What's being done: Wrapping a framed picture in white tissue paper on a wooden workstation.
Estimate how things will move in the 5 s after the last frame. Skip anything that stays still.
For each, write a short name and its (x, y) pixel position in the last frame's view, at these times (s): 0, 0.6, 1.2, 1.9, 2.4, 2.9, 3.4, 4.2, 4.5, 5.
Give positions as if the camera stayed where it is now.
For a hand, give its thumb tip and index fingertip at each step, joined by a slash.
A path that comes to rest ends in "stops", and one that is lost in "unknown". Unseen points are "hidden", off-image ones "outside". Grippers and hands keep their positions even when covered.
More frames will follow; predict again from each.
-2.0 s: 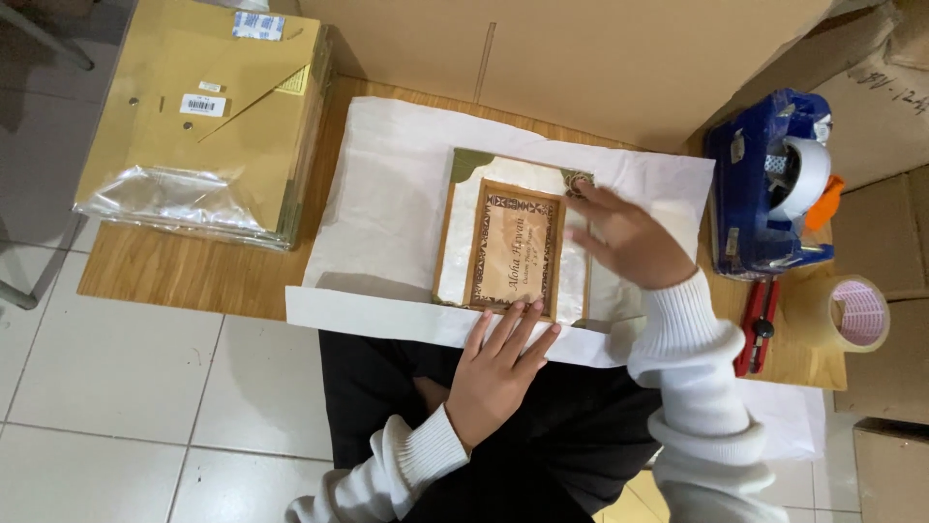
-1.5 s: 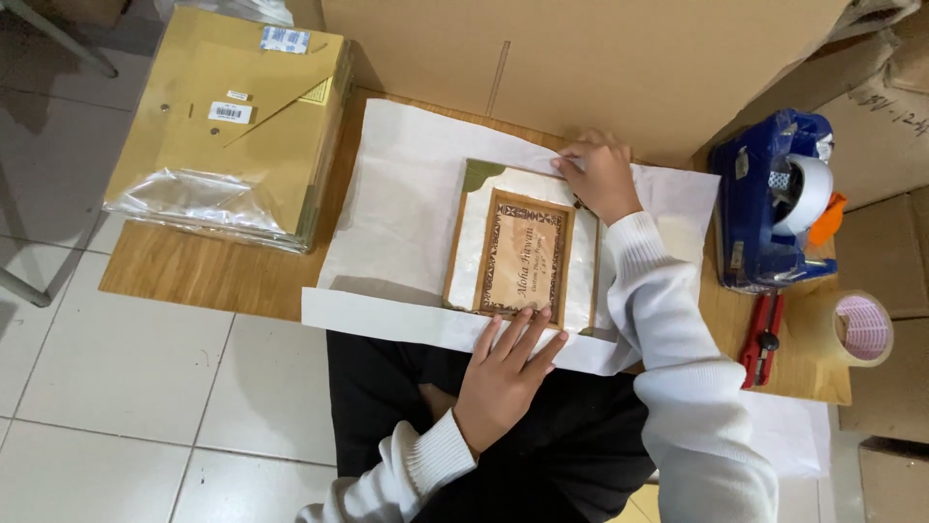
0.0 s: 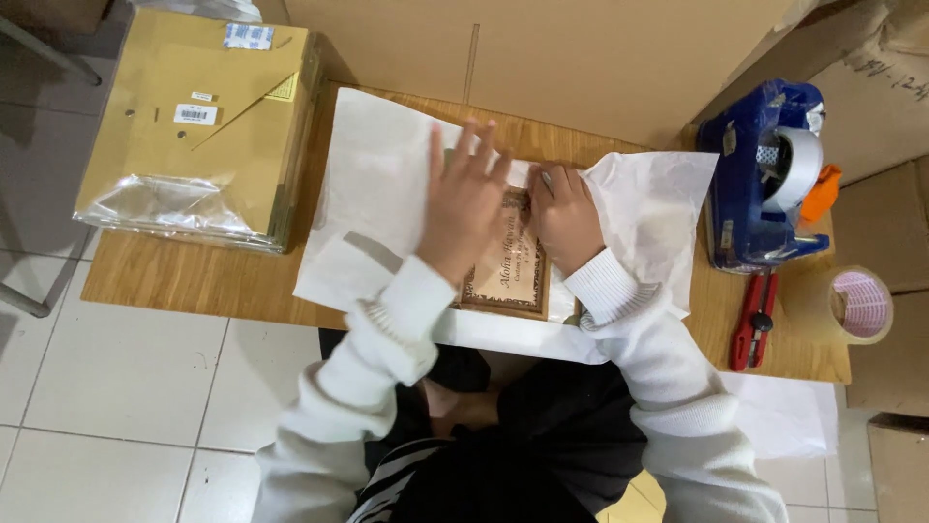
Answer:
white tissue paper sheet: (505, 232) (514, 242) (509, 247) (509, 247) (508, 251) (502, 249) (504, 246) (496, 248) stops
left hand: (502, 207)/(508, 152) (407, 117)/(400, 136) (340, 158)/(345, 158) (435, 178)/(406, 138) (469, 210)/(457, 141) (571, 218)/(560, 174) (526, 194)/(530, 158) stops
right hand: (535, 188)/(535, 173) (536, 192)/(538, 169) (534, 189)/(536, 170) (533, 188)/(536, 169) (534, 191)/(537, 172) (532, 207)/(536, 173) (537, 187)/(539, 167) (673, 179)/(674, 188) (678, 184)/(679, 185) (574, 198)/(585, 152)

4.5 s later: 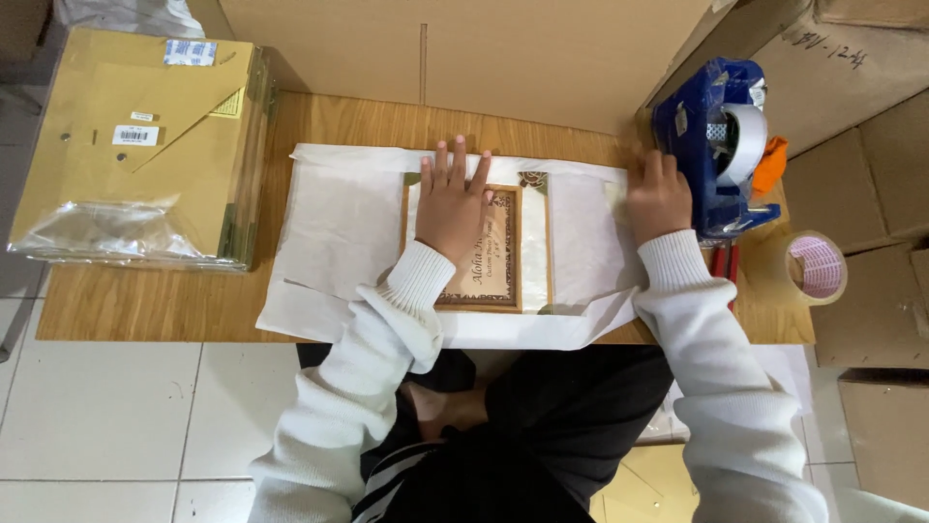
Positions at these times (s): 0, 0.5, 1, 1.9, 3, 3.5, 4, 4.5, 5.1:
right hand: (636, 168)/(638, 169) (537, 189)/(544, 144) (592, 194)/(622, 154) (625, 353)/(633, 323) (608, 343)/(587, 336) (650, 363)/(650, 362) (618, 341)/(612, 355) (631, 339)/(629, 353) (669, 347)/(669, 323)

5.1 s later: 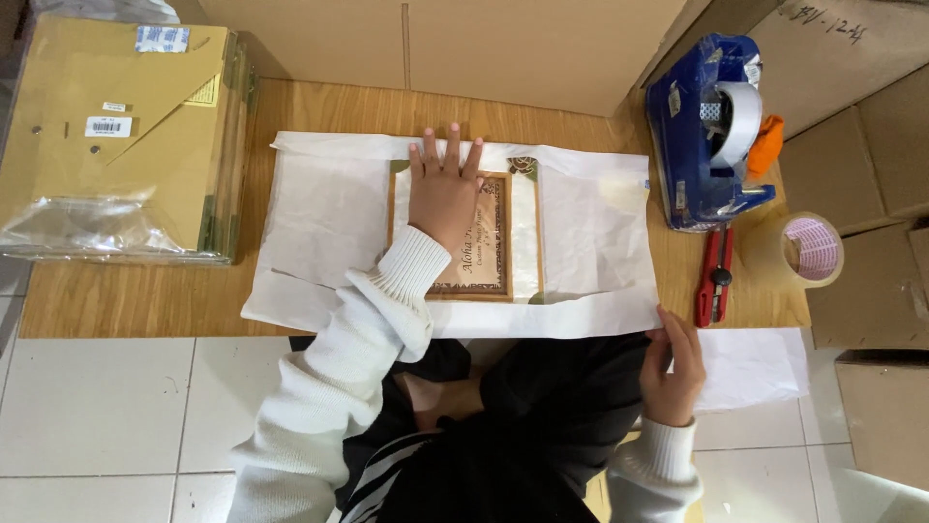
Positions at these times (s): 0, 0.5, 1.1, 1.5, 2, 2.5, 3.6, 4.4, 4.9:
white tissue paper sheet: (456, 237) (459, 236) (457, 236) (458, 236) (459, 234) (419, 235) (462, 232) (407, 234) (407, 233)
left hand: (479, 181)/(480, 143) (480, 181)/(479, 143) (478, 181)/(477, 143) (479, 181)/(478, 144) (478, 189)/(496, 150) (478, 187)/(498, 153) (481, 189)/(498, 153) (476, 190)/(497, 154) (475, 193)/(480, 148)
right hand: (665, 333)/(665, 308) (652, 319)/(646, 316) (648, 330)/(679, 309) (612, 313)/(685, 299) (613, 311)/(644, 292) (559, 313)/(565, 290) (555, 315)/(646, 290) (548, 317)/(528, 304) (525, 324)/(504, 312)

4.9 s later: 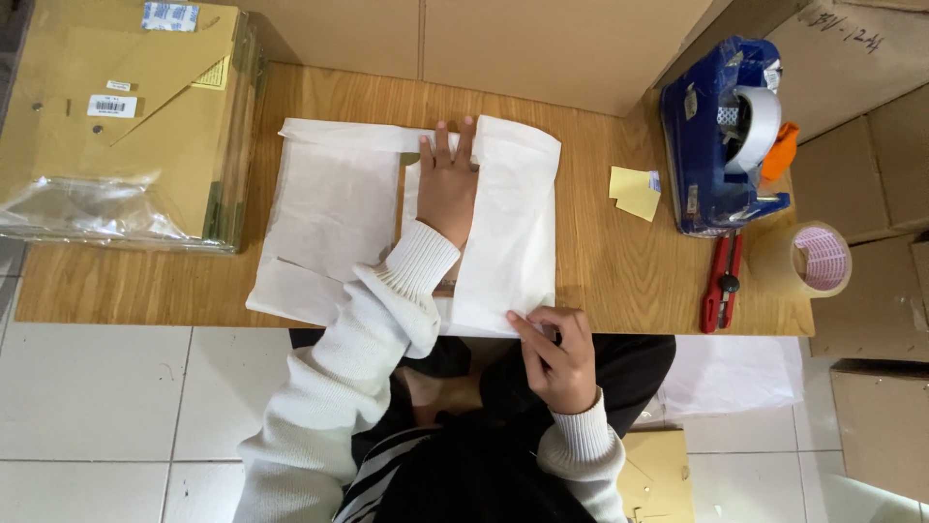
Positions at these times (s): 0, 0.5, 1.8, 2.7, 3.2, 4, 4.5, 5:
left hand: (483, 190)/(490, 144) (489, 115)/(462, 104) (465, 131)/(459, 133) (485, 123)/(482, 126) (487, 123)/(482, 128) (488, 125)/(480, 128) (485, 132)/(480, 130) (480, 131)/(470, 130)
right hand: (531, 326)/(511, 313) (514, 342)/(510, 321) (548, 127)/(543, 119) (546, 108)/(546, 149) (547, 118)/(555, 149) (538, 126)/(541, 134) (535, 127)/(541, 136) (525, 135)/(536, 130)

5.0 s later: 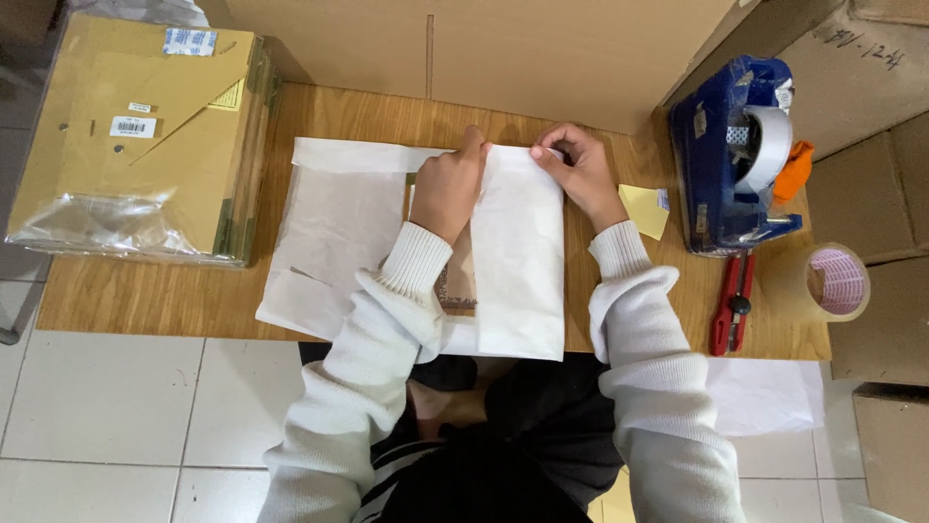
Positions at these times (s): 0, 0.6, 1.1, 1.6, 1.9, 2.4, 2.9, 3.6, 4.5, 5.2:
white tissue paper sheet: (418, 247) (418, 247) (418, 246) (419, 248) (416, 244) (413, 250) (414, 251) (498, 245) (515, 241) (518, 266)
wooden Aloha Hawaii picture frame: (478, 241) (478, 241) (478, 241) (478, 241) (478, 241) (478, 241) (470, 252) (513, 277) (516, 280) (520, 287)
left hand: (485, 149)/(476, 148) (470, 150)/(465, 155) (467, 148)/(464, 154) (467, 155)/(463, 154) (468, 149)/(465, 135) (477, 392)/(471, 381) (472, 379)/(447, 332) (449, 305)/(441, 267) (432, 331)/(407, 305) (420, 396)/(414, 378)
right hand: (530, 153)/(542, 148) (519, 145)/(536, 151) (526, 142)/(535, 152) (472, 208)/(488, 165) (460, 224)/(479, 165) (462, 226)/(478, 166) (465, 225)/(482, 167) (570, 289)/(602, 270) (604, 297)/(618, 297) (604, 404)/(604, 396)

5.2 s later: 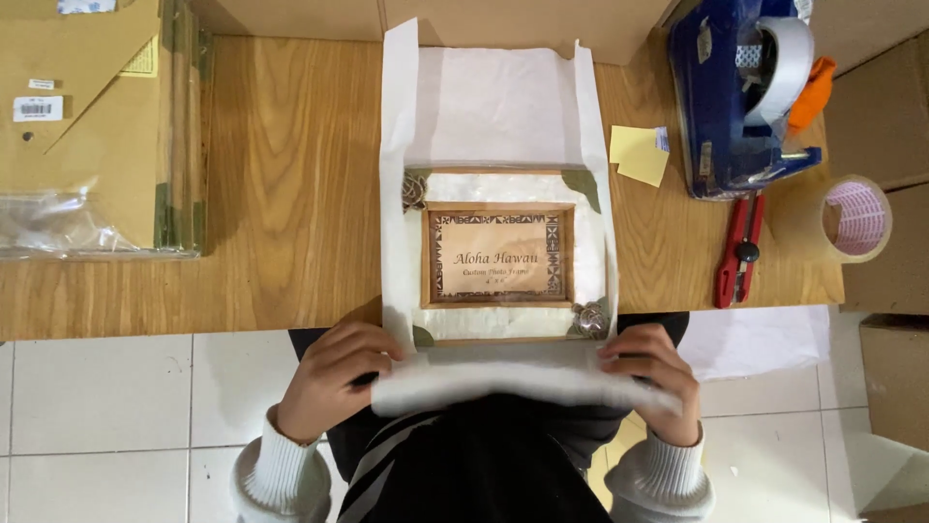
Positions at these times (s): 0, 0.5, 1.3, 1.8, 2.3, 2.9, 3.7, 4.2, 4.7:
white tissue paper sheet: (501, 230) (498, 269) (496, 209) (496, 210) (494, 210) (496, 201) stops
left hand: (404, 379)/(397, 361) (402, 372)/(407, 365) (399, 360)/(395, 350) (399, 366)/(388, 364) (385, 354)/(415, 340) (389, 313)/(391, 309) (396, 288)/(387, 284) (399, 293)/(397, 286) (399, 263)/(375, 239)
right hand: (601, 370)/(601, 362) (613, 372)/(596, 370) (621, 340)/(619, 334) (613, 371)/(606, 364) (604, 368)/(596, 326) (628, 322)/(619, 332) (607, 287)/(609, 296) (606, 303)/(607, 307) (605, 261)/(618, 266)

